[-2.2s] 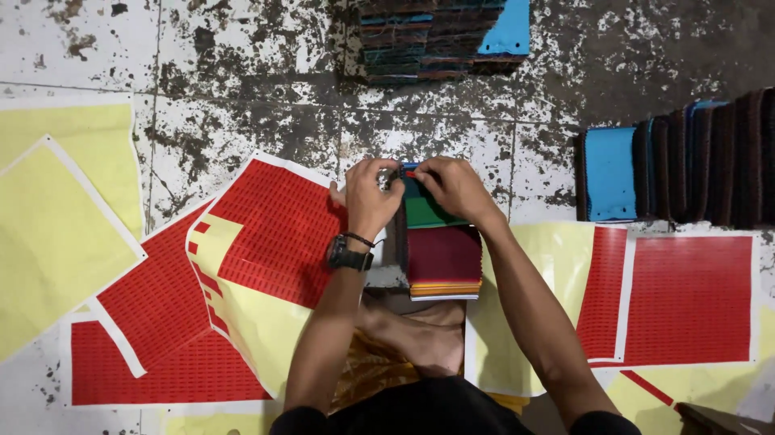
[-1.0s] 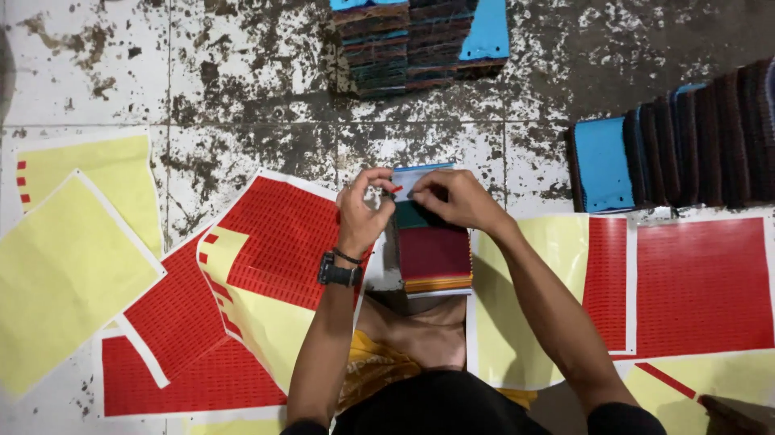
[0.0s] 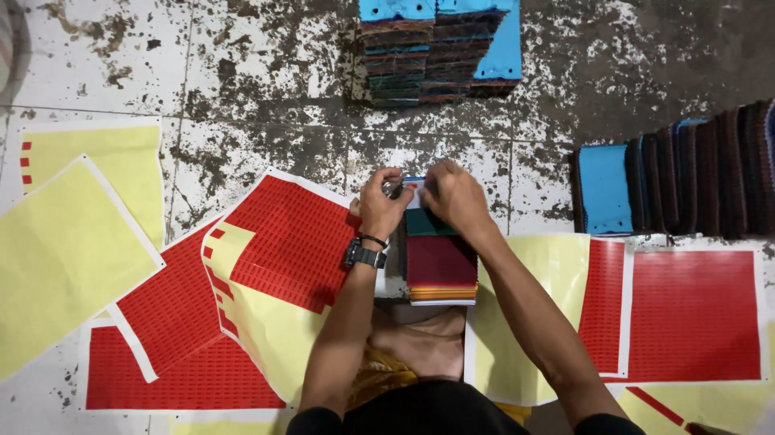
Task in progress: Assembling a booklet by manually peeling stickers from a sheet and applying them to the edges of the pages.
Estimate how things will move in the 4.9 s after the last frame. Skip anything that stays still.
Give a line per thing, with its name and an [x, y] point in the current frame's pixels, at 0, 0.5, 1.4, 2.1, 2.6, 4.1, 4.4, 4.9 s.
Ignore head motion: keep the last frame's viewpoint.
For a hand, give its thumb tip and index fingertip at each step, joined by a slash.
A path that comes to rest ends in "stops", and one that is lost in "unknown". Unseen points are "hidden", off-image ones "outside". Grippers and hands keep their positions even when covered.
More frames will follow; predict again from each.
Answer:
left hand: [410, 189]/[400, 173] [381, 194]/[373, 170] [406, 193]/[401, 177] [386, 189]/[383, 176] [395, 179]/[399, 167] [398, 176]/[401, 170] [425, 174]/[426, 170] [393, 191]/[391, 178]
right hand: [425, 193]/[428, 184] [436, 211]/[440, 208] [416, 193]/[414, 195] [427, 188]/[434, 192] [422, 206]/[419, 202] [428, 227]/[424, 211] [418, 214]/[413, 210] [423, 194]/[421, 195]

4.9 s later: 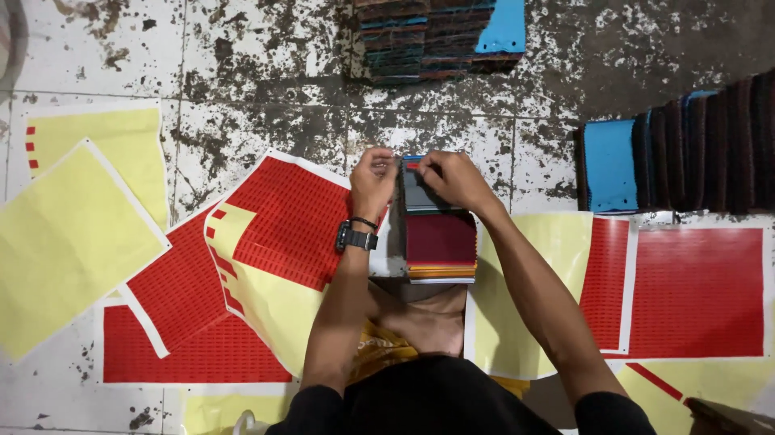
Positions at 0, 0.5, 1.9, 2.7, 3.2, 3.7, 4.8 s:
partly peeled red sticker sheet: [283, 248] [283, 248] [283, 248] [283, 248] [283, 248] [283, 248] [284, 265]
left hand: [391, 169]/[389, 156] [409, 168]/[397, 156] [378, 151]/[380, 142] [412, 170]/[403, 158] [397, 173]/[395, 162] [415, 201]/[424, 191] [310, 312]/[290, 303]
right hand: [421, 172]/[420, 172] [419, 181]/[419, 181] [427, 180]/[424, 179] [435, 173]/[433, 155] [442, 167]/[449, 174] [449, 212]/[442, 211] [313, 298]/[321, 278]

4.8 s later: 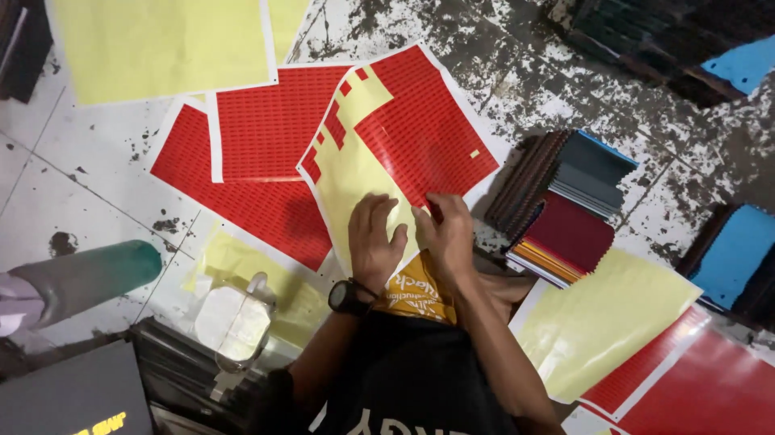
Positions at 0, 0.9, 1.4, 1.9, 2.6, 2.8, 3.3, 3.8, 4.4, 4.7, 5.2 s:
partly peeled red sticker sheet: [387, 163] [393, 159] [395, 159] [396, 159] [398, 158] [398, 157] [397, 157] [400, 157] [401, 155] stops
left hand: [404, 220]/[396, 201] [408, 213]/[406, 202] [402, 220]/[393, 194] [408, 214]/[385, 185] [394, 217]/[381, 185] [396, 217]/[379, 180] [397, 205]/[372, 174] [403, 202]/[375, 170] [393, 199]/[371, 172] [394, 201]/[372, 176] [363, 183]/[356, 170]
right hand: [414, 209]/[427, 195] [414, 204]/[419, 203] [415, 204]/[420, 203] [413, 202]/[426, 188] [410, 198]/[415, 196] [409, 207]/[413, 200] [400, 197]/[414, 190] [413, 207]/[416, 188] [393, 194]/[416, 178] [396, 192]/[408, 187] [412, 197]/[414, 195]

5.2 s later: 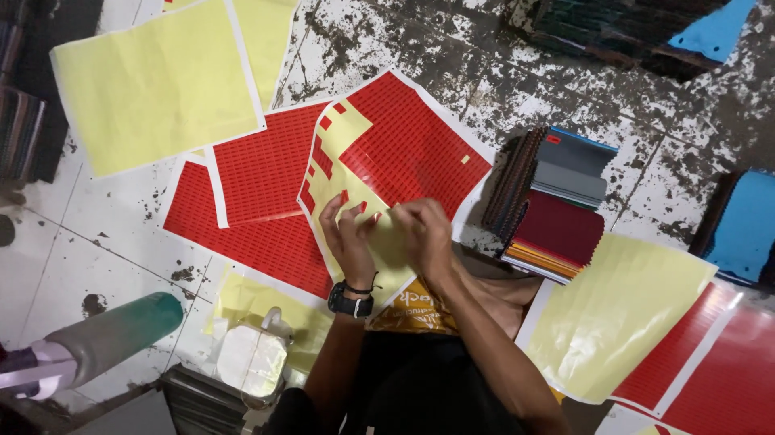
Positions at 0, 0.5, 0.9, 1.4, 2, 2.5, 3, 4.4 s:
fabric swatch booklet: [557, 203] [557, 203] [557, 203] [557, 203] [559, 209] [573, 210] stops
left hand: [348, 211]/[340, 200] [331, 218]/[337, 200] [330, 212]/[337, 197] [410, 176]/[426, 165] [527, 142]/[536, 145] [538, 130]/[551, 148] [554, 127]/[563, 126] [541, 136]/[554, 117]
right hand: [399, 216]/[401, 214] [384, 218]/[395, 204] [398, 201]/[399, 202] [454, 238]/[453, 222] [581, 148]/[590, 152] [577, 168]/[576, 158] [569, 163]/[566, 161] [568, 176]/[571, 158]

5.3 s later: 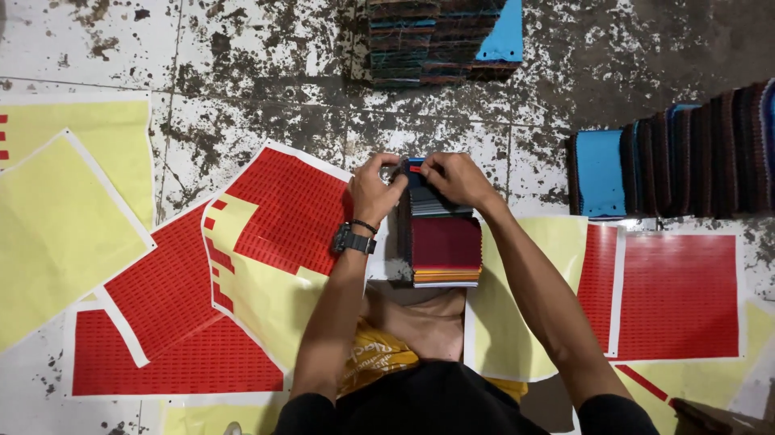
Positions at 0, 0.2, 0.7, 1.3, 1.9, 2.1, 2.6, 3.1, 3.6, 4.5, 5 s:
left hand: [402, 181]/[399, 163] [414, 170]/[404, 160] [406, 177]/[393, 164] [390, 160]/[401, 149] [396, 162]/[406, 154] [405, 163]/[407, 152] [412, 173]/[403, 162] [408, 172]/[399, 164] [381, 160]/[393, 150] [393, 183]/[394, 166] [412, 173]/[402, 163]
right hand: [425, 174]/[425, 177] [422, 173]/[423, 172] [437, 164]/[439, 169] [424, 183]/[420, 177] [419, 184]/[417, 181] [422, 180]/[420, 178] [421, 172]/[421, 171] [439, 170]/[439, 166] [425, 191]/[420, 183] [423, 174]/[423, 175] [430, 175]/[427, 163]

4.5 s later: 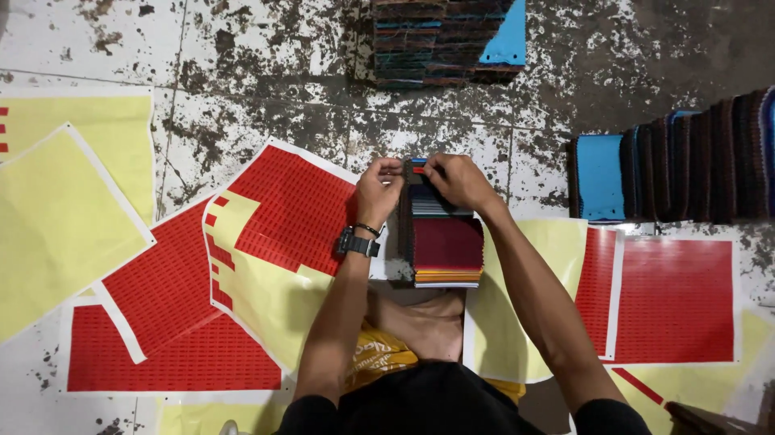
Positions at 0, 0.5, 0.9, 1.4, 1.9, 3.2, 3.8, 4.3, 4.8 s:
left hand: [398, 182]/[399, 166] [416, 173]/[406, 163] [395, 171]/[392, 164] [430, 147]/[429, 145] [435, 147]/[427, 139] [407, 174]/[406, 160] [417, 171]/[405, 160] [401, 176]/[398, 165] [392, 177]/[393, 165]
right hand: [427, 174]/[427, 175] [434, 175]/[431, 163] [441, 169]/[445, 173] [426, 192]/[419, 188] [424, 191]/[421, 189] [424, 175]/[424, 178] [436, 175]/[435, 172] [432, 177]/[435, 173] [440, 171]/[441, 164]

